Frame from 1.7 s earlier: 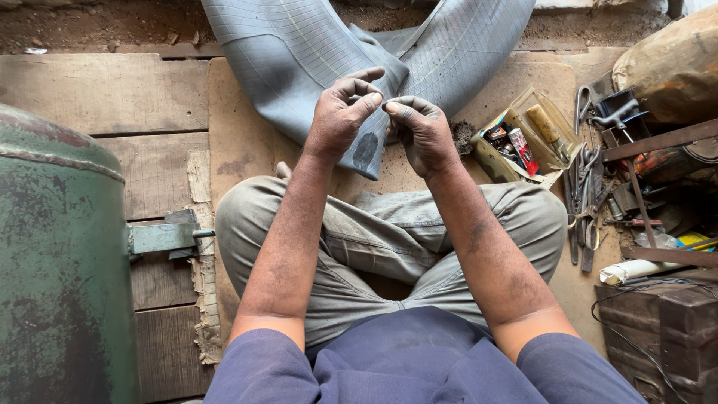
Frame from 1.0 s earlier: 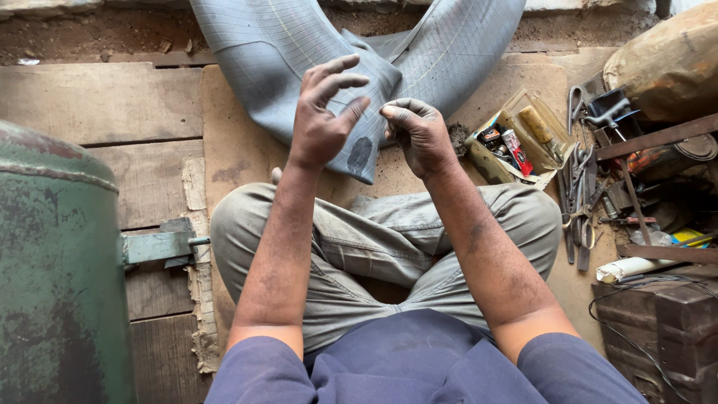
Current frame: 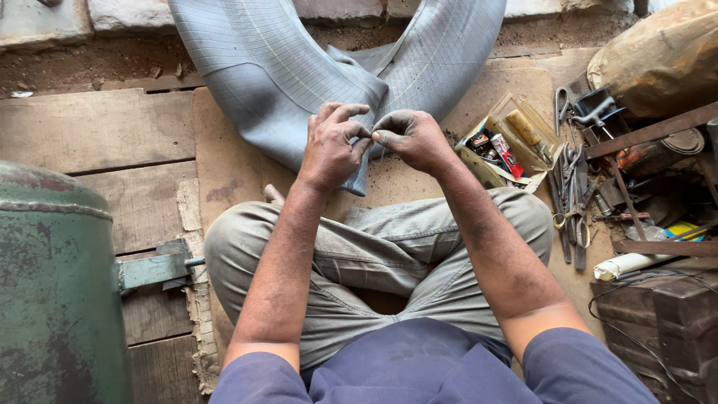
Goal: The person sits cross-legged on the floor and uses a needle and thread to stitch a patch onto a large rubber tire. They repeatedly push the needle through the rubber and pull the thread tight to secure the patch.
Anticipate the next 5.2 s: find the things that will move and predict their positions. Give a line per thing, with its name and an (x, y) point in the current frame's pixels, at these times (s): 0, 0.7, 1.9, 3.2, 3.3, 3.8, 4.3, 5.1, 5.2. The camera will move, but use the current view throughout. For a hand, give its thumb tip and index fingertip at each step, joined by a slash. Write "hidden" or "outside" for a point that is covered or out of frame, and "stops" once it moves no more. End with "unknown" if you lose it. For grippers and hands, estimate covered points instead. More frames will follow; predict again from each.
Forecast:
sewing needle with thread: (371, 136) (374, 128) (382, 124) (379, 143) (393, 144) (413, 146) (406, 145) (415, 142) (415, 142)
left hand: (372, 142)/(366, 142) (372, 134)/(370, 134) (366, 134)/(360, 134) (372, 142)/(369, 144) (387, 141)/(385, 144) (405, 150)/(405, 152) (400, 139)/(404, 138) (406, 153)/(403, 154) (406, 152)/(402, 156)
right hand: (376, 136)/(376, 133) (378, 127)/(379, 125) (401, 116)/(398, 112) (476, 101)/(463, 98) (431, 119)/(415, 122) (425, 141)/(420, 141) (412, 149)/(405, 149) (429, 129)/(421, 135) (430, 129)/(422, 135)

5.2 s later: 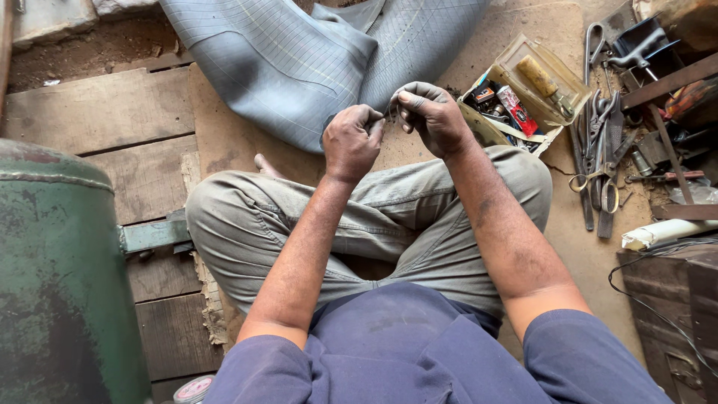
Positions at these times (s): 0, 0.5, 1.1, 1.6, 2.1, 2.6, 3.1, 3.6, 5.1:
sewing needle with thread: (389, 108) (393, 108) (388, 107) (400, 109) (392, 113) (386, 114) (366, 119) (371, 121) (362, 81)
left hand: (380, 119)/(376, 123) (383, 119)/(376, 123) (375, 105)/(361, 99) (356, 112)/(357, 111) (340, 109)/(341, 110) (338, 97)/(337, 98) (328, 110)/(325, 112) (326, 104)/(323, 101) (198, 95)/(197, 98)
right hand: (405, 92)/(397, 99) (407, 92)/(403, 98) (405, 97)/(403, 102) (413, 96)/(408, 102) (403, 101)/(400, 104) (399, 110)/(396, 112) (382, 124)/(379, 123) (387, 118)/(386, 117) (530, 49)/(519, 53)

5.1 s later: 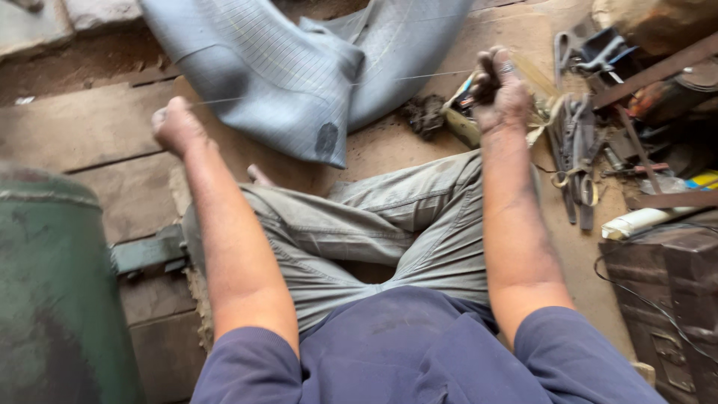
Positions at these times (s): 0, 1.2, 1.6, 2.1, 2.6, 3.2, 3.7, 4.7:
sewing needle with thread: (348, 85) (381, 104) (371, 97) (358, 108) (417, 75) (403, 74) (401, 76) (407, 83)
left hand: (183, 105)/(181, 107) (368, 112)/(373, 111) (360, 105)/(369, 106) (354, 113)/(359, 118) (333, 119)/(334, 124) (300, 105)/(298, 112) (286, 108)/(281, 110) (251, 105)/(246, 105)
right hand: (507, 51)/(497, 54) (380, 75)/(370, 82) (366, 84)/(355, 86) (362, 102)/(351, 96) (481, 21)/(477, 20) (492, 37)/(486, 30) (527, 34)/(520, 33) (558, 52)/(552, 51)

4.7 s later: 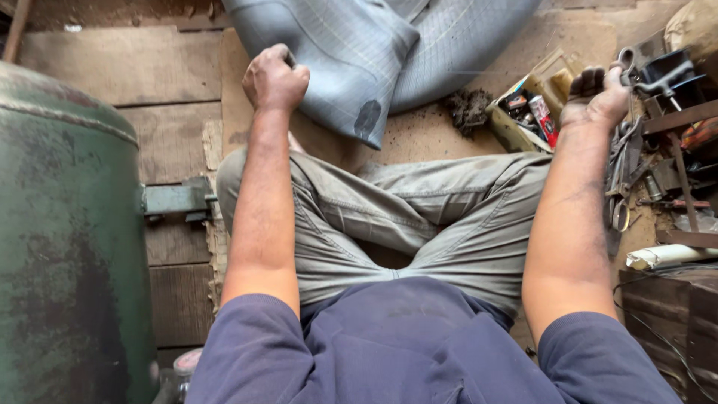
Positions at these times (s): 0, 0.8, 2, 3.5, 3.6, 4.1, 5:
gray rubber inner tube: (348, 50) (348, 50) (340, 59) (347, 59) (346, 59) (346, 63) (342, 64)
sewing needle with thread: (460, 73) (427, 57) (364, 104) (371, 114) (373, 109) (364, 106) (367, 113)
left hand: (298, 69)/(293, 68) (348, 137)/(348, 135) (351, 128)/(344, 122) stops
right hand: (623, 66)/(616, 63) (423, 61)/(421, 55) (373, 104)/(371, 101) (381, 115)/(378, 114) (381, 111)/(378, 109) (373, 105)/(371, 103) (375, 113)/(371, 111)

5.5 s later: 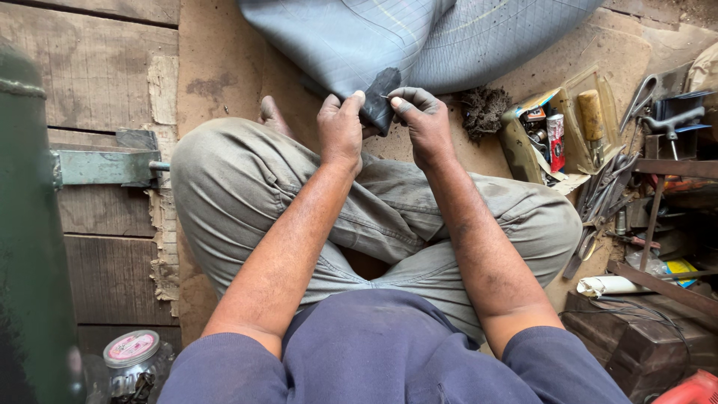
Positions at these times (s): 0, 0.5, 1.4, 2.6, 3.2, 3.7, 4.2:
gray rubber inner tube: (379, 30) (379, 28) (385, 24) (383, 17) (379, 12) (373, 16) (377, 30)
sewing needle with thread: (385, 97) (386, 96) (385, 97) (387, 94) (388, 81) (390, 66) hidden
left hand: (359, 93)/(359, 102) (360, 92)/(358, 103) (367, 94)/(366, 103) (373, 108)/(367, 99) (376, 107)/(370, 98) (374, 108)/(367, 102) (391, 98)/(365, 100)
right hand: (395, 101)/(392, 95) (396, 101)/(392, 96) (390, 102)/(389, 94) (400, 98)/(401, 92) (377, 93)/(381, 89) (390, 56)/(390, 60) unknown

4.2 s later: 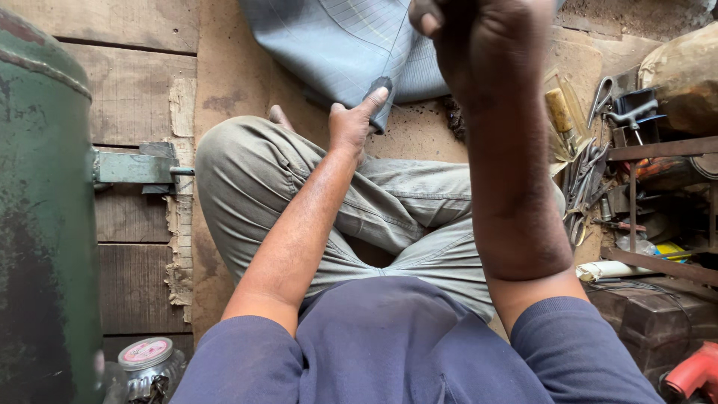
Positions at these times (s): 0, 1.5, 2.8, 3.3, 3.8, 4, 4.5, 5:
sewing needle with thread: hidden (442, 83) (374, 101) (378, 100) (376, 99) (375, 100) (374, 91) (385, 82)
left hand: (381, 90)/(359, 101) (348, 90)/(354, 100) (349, 89)/(354, 110) (359, 106)/(355, 109) stops

